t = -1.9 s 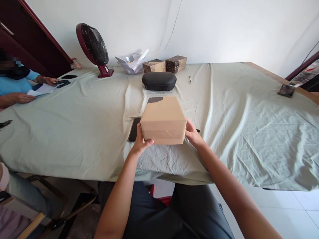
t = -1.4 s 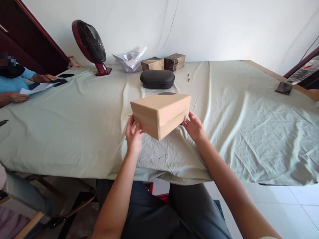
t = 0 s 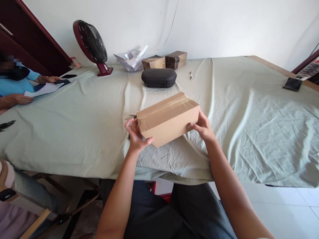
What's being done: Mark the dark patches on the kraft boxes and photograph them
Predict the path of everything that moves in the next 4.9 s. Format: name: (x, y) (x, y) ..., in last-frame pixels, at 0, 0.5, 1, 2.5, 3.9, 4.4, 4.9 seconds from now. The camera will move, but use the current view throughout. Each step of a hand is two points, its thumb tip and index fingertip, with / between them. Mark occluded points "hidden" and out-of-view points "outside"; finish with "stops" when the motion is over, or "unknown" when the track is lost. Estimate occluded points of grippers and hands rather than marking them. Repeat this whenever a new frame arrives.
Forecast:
kraft box with a dark corner patch: (168, 119) (178, 115) (170, 110) (176, 115) (181, 109) (171, 120) (167, 120)
left hand: (153, 137)/(133, 119) (157, 141)/(150, 125) (153, 135)/(152, 123) (151, 129)/(155, 118) (160, 138)/(151, 118) (161, 143)/(149, 123) (161, 135)/(146, 121)
right hand: (191, 124)/(193, 105) (188, 129)/(184, 113) (193, 128)/(184, 110) unknown

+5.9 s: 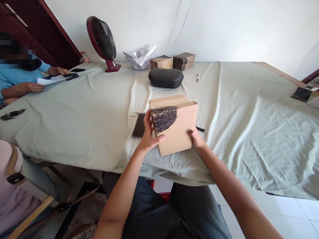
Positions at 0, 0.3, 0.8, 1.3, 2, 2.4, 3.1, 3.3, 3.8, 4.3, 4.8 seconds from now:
kraft box with a dark corner patch: (173, 125) (160, 125) (164, 127) (165, 127) (169, 127) (166, 127) (166, 127) (166, 126) (165, 126) (161, 125) (162, 126)
black marker pen: (199, 129) (191, 125) (197, 132) (204, 139) (225, 130) (188, 87) (188, 84) (194, 80) (209, 127) (196, 133) (197, 127)
left hand: (163, 139)/(148, 110) (148, 134)/(136, 113) (153, 137)/(140, 114) (154, 138)/(142, 114) (156, 143)/(145, 116) (154, 140)/(143, 116) (156, 144)/(143, 117) (155, 142)/(142, 116) (155, 140)/(143, 115) (151, 135)/(138, 115) (151, 135)/(139, 115)
right hand: (192, 129)/(180, 120) (184, 123)/(184, 117) (186, 123)/(184, 125) (184, 128)/(185, 125) (206, 117)/(206, 119) (165, 96)/(169, 100) (168, 100)/(174, 106) (170, 89)/(173, 97) (208, 122)/(203, 118) (194, 132)/(188, 129) (197, 130)/(199, 130)

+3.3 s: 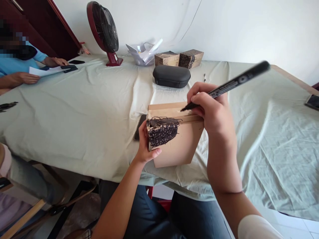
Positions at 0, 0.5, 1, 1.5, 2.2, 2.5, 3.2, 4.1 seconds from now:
kraft box with a dark corner patch: (174, 134) (174, 135) (167, 132) (169, 134) (166, 131) (168, 131) (169, 132) (166, 130)
black marker pen: (226, 87) (221, 137) (205, 141) (206, 135) (202, 142) (200, 141) hidden (195, 125)
left hand: (161, 152)/(147, 120) (161, 151)/(148, 120) (156, 143)/(143, 118) (157, 143)/(144, 118) (155, 139)/(141, 116) (157, 140)/(143, 116) (157, 140)/(145, 117) (155, 143)/(141, 118)
right hand: (188, 95)/(191, 106) (221, 132)/(215, 126) (203, 140)/(196, 137) (206, 139)/(208, 139) (203, 146)/(204, 144) (200, 144)/(199, 141) (185, 129)/(185, 127) (201, 113)/(195, 118)

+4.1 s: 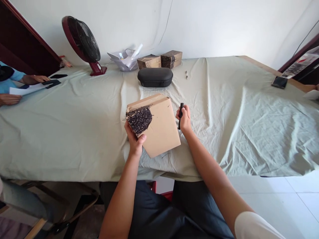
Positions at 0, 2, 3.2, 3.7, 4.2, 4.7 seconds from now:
kraft box with a dark corner patch: (155, 124) (155, 114) (157, 112) stops
black smartphone: hidden (137, 127) (128, 110) (143, 110) (145, 109) (137, 110)
left hand: (146, 136)/(130, 118) (144, 128)/(136, 120) (150, 114)/(124, 114) (159, 113)/(137, 110) (158, 113)/(139, 111) (148, 113)/(125, 104)
right hand: (183, 104)/(180, 110) (170, 115)/(165, 104) (170, 118)/(172, 102) stops

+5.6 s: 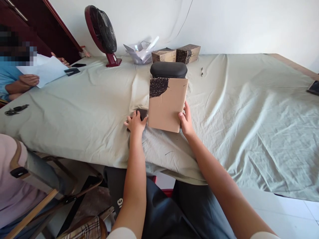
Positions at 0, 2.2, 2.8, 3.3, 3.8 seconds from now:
kraft box with a dark corner patch: (167, 104) (193, 117) (189, 115) (186, 111) (186, 113)
black smartphone: (141, 116) (136, 122) stops
left hand: (146, 117)/(139, 111) (168, 136)/(168, 114) (164, 136)/(164, 114) (163, 124)/(167, 111) (158, 124)/(165, 111)
right hand: (179, 112)/(183, 99) (215, 123)/(202, 109) (210, 128)/(206, 103) (206, 122)/(203, 101) (212, 117)/(204, 100)

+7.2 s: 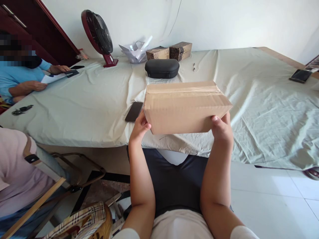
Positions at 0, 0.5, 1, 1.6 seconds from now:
kraft box with a dark corner patch: (186, 108) (179, 112) (184, 99) (179, 109)
left hand: (148, 125)/(155, 112) (157, 129)/(150, 108) (156, 122)/(153, 107) (162, 127)/(161, 108)
right hand: (211, 117)/(213, 97) (204, 116)/(201, 102) (193, 112)/(193, 93) (194, 112)/(189, 98)

